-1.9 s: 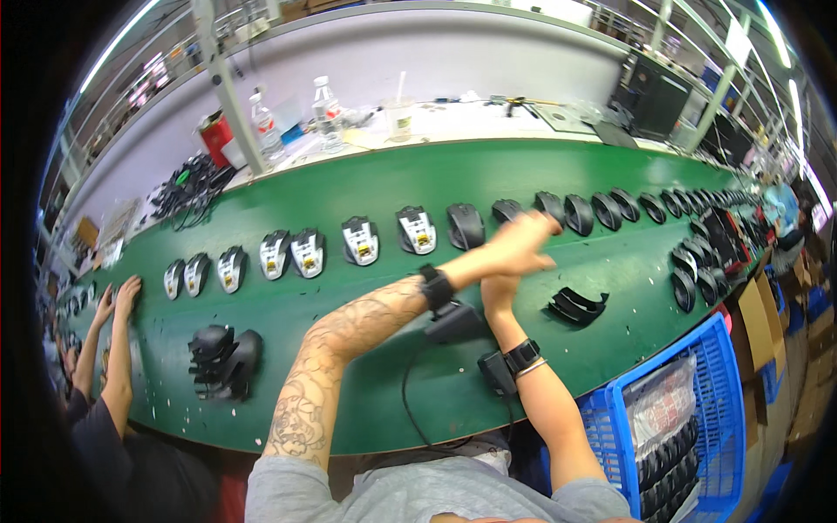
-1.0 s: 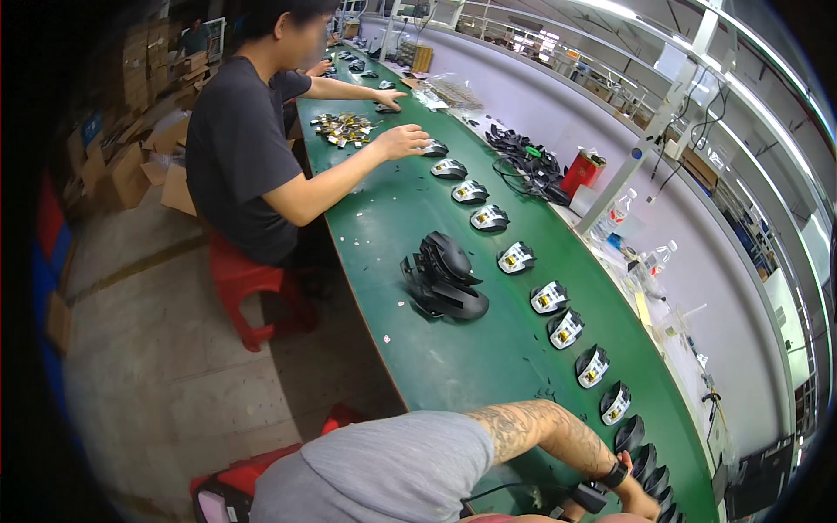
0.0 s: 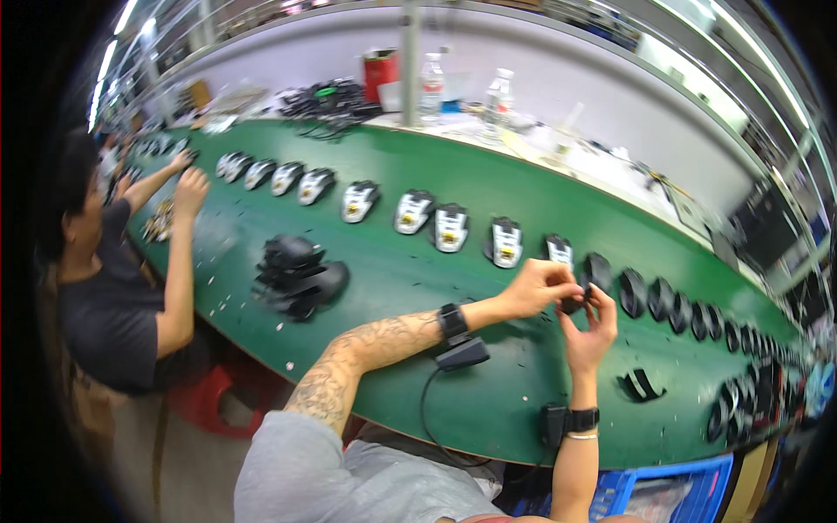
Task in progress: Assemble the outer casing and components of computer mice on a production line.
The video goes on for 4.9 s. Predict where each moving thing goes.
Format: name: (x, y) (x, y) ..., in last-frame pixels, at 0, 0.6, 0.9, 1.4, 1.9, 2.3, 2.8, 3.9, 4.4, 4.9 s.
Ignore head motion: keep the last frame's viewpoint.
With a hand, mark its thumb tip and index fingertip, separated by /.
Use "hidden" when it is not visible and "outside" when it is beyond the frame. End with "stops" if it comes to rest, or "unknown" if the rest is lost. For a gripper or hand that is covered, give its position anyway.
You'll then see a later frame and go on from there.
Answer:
black mouse top cover: (575, 295) (591, 297) (596, 291) (595, 295) (599, 288) (577, 293) (569, 288) (555, 278) (600, 274) (614, 293)
white and black mouse body: (558, 251) (566, 266) (562, 264) (568, 248) (555, 272) (547, 274) (561, 287) (547, 280) (592, 273) hidden
left hand: (576, 288)/(572, 292) (587, 257)/(568, 243) (576, 274)/(547, 234) (572, 280)/(567, 224) (545, 250)/(563, 257) (542, 253)/(550, 256) (562, 281)/(557, 264) (556, 282)/(548, 251) (587, 255)/(581, 253) (630, 371)/(653, 355)
right hand: (561, 311)/(588, 287) (574, 305)/(600, 288) (588, 304)/(605, 292) (589, 305)/(603, 293) (577, 301)/(610, 277) (557, 307)/(592, 284) (554, 307)/(587, 285) (577, 299)/(564, 302) (603, 298)/(615, 298) (579, 299)/(598, 288)

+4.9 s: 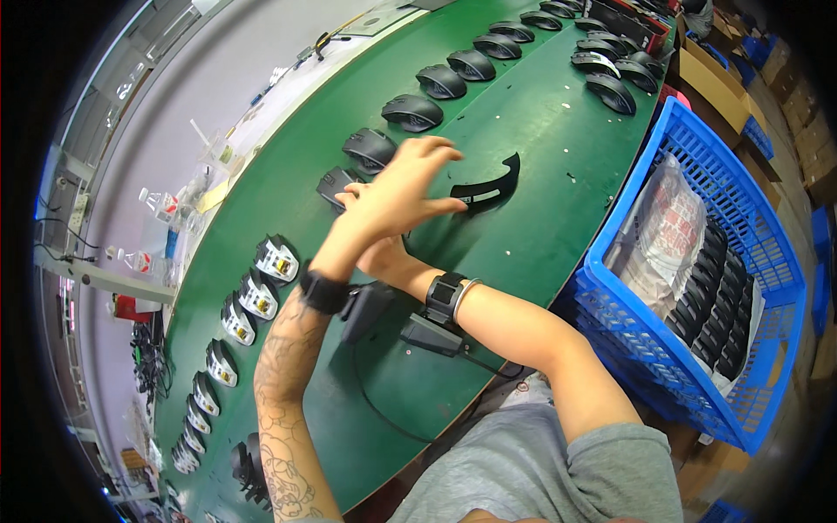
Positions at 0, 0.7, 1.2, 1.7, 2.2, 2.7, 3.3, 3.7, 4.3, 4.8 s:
black mouse top cover: (487, 191) (295, 225) (313, 242) (331, 201) (313, 239) (316, 242) (305, 237) (309, 221) (314, 244) (306, 258)
white and black mouse body: (276, 259) (276, 259) (276, 259) (298, 233) (299, 255) (311, 251) (302, 251) (306, 234) (309, 252) (305, 264)
left hand: (456, 196)/(454, 156) (296, 225)/(283, 210) (302, 224)/(309, 225) (308, 233)/(272, 224) (285, 249)/(291, 237) (291, 239)/(301, 222) (317, 223)/(285, 217) (311, 227)/(276, 214) (302, 240)/(284, 235) (296, 256)/(290, 248)
right hand: (346, 222)/(345, 194) (324, 245)/(309, 196) (328, 253)/(313, 211) (340, 218)/(330, 190) (326, 252)/(310, 203) (330, 264)/(325, 218) (331, 230)/(320, 194) (358, 185)/(339, 201) (347, 220)/(337, 223) (334, 235)/(334, 240)

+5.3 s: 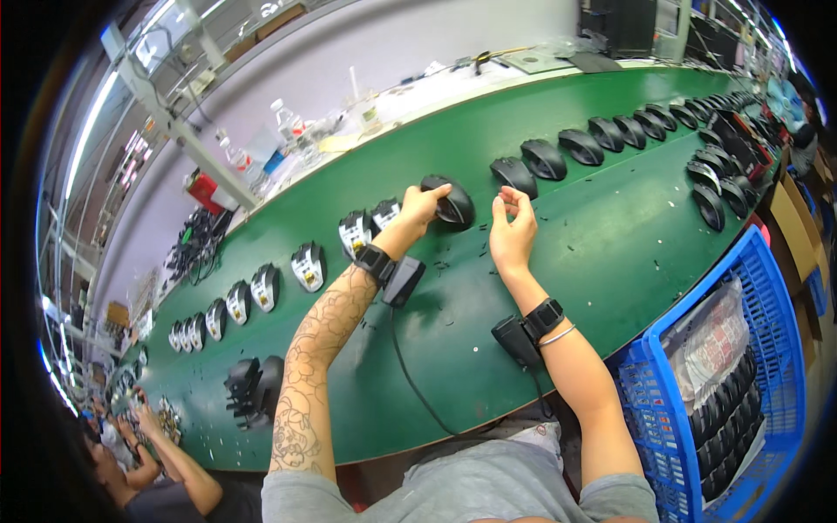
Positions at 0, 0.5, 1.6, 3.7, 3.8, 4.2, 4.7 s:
black mouse top cover: (449, 201) (469, 201) stops
left hand: (447, 185)/(439, 184) (644, 380)/(672, 370) (599, 417)/(601, 421) (561, 328)/(542, 325) (560, 326)/(541, 324) (558, 331)/(538, 327) (539, 333)/(523, 329)
right hand: (496, 199)/(501, 191) (497, 190)/(498, 180) (754, 377)/(757, 362) (584, 185)/(577, 174) (584, 186)/(577, 176) (591, 195)/(584, 185) (635, 246)/(629, 236)

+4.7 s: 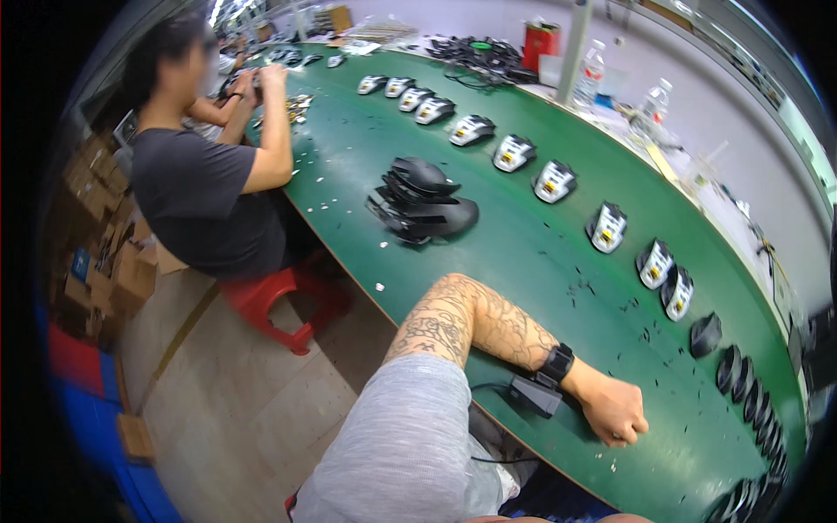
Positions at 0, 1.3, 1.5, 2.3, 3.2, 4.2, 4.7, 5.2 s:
stack of black mouse covers: hidden outside outside hidden hidden (732, 492) (711, 464) (710, 464)
left hand: (617, 447)/(616, 432) (630, 430)/(631, 424) (630, 431)/(631, 424) (629, 430)/(631, 423) (626, 431)/(628, 421) (621, 444)/(620, 432) stops
right hand: (667, 473)/(673, 464) outside outside outside outside (710, 503)/(746, 486) (688, 478)/(742, 457) (700, 480)/(722, 468)

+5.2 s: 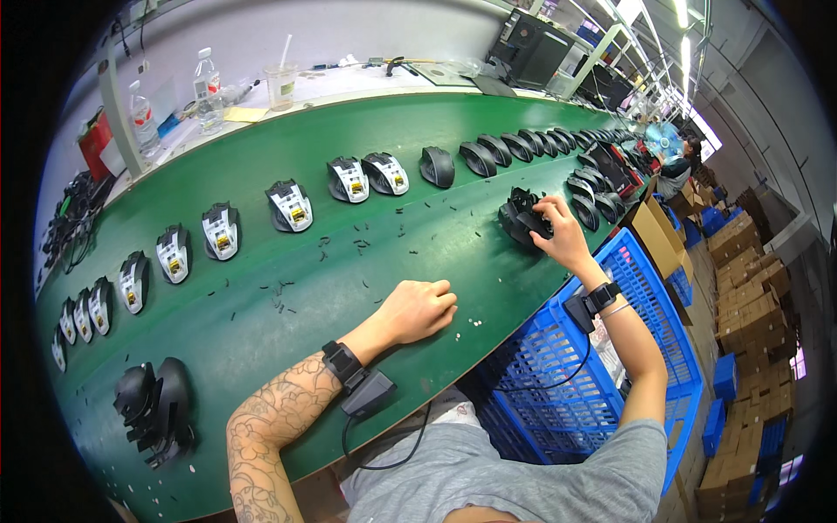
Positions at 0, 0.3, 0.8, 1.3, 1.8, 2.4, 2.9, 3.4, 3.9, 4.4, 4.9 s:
white and black mouse body: (385, 173) (385, 173) (385, 173) (385, 173) (385, 173) (385, 173) (414, 160) (383, 173) (376, 171) (384, 165) (381, 163)
white and black mouse body: (347, 179) (347, 179) (347, 179) (347, 179) (365, 179) (323, 196) (335, 185) stops
white and black mouse body: (289, 205) (289, 205) (289, 205) (289, 205) (289, 205) (286, 207) (321, 193) stops
black mouse top cover: hidden (507, 239) (394, 229) (348, 198) (393, 168) (450, 156) (448, 156) (379, 174) (371, 173) (373, 165) (370, 165)
left hand: (451, 310)/(440, 308) (456, 277)/(450, 271) (367, 194)/(373, 204) (351, 175)/(352, 190) (370, 165)/(348, 149) (329, 197)/(304, 163) (414, 176)/(383, 142) (347, 159)/(369, 163) (372, 173)/(352, 160) (374, 166)/(359, 150) (366, 132)/(351, 137)
right hand: (535, 233)/(539, 209) (515, 237)/(516, 217) (401, 226)/(402, 197) (363, 220)/(367, 177) (393, 183)/(406, 153) (427, 174)/(443, 147) (427, 173)/(452, 155) (372, 198)/(391, 164) (371, 197)/(378, 160) (399, 173)/(386, 175) (405, 170)/(415, 168)

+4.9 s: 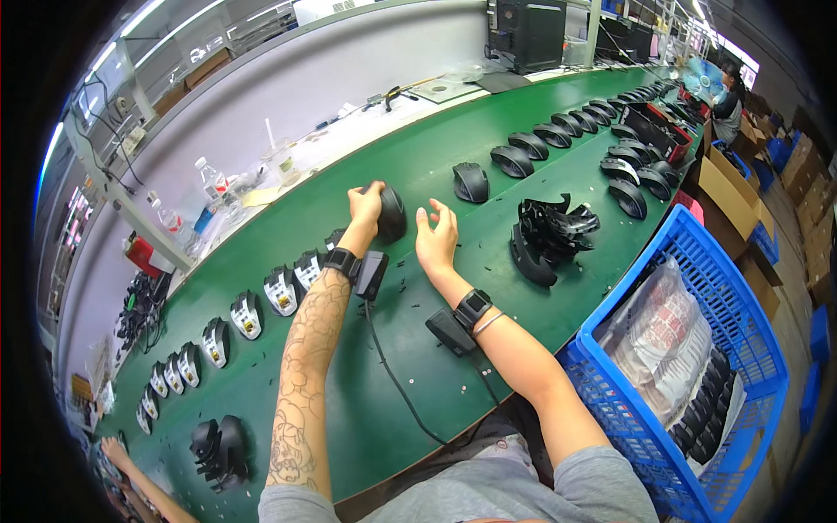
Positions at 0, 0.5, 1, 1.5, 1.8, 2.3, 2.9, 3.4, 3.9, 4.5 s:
white and black mouse body: (336, 243) (336, 243) (336, 243) (336, 243) (336, 243) (372, 239) (359, 231) (378, 241) (364, 246) (361, 245)
black mouse top cover: hidden hidden (517, 263) (368, 241) (384, 232) (399, 219) (405, 213) (399, 237) (372, 241) (364, 242)
left hand: (377, 181)/(369, 189) (491, 230)/(512, 214) (499, 271)/(500, 257) (374, 235)/(365, 203) (362, 223)/(369, 225) (377, 234)/(349, 219) (351, 216)/(358, 213) (364, 228)/(364, 218) (352, 230)/(354, 223) (376, 242)/(355, 226)
right hand: (417, 211)/(430, 204) (429, 213)/(437, 205) (409, 222)/(417, 212) (376, 261)/(359, 220) (383, 251)/(385, 211) (396, 234)/(398, 209) (402, 229)/(403, 204) (399, 228)/(394, 205) (369, 262)/(371, 218) (378, 269)/(372, 226)

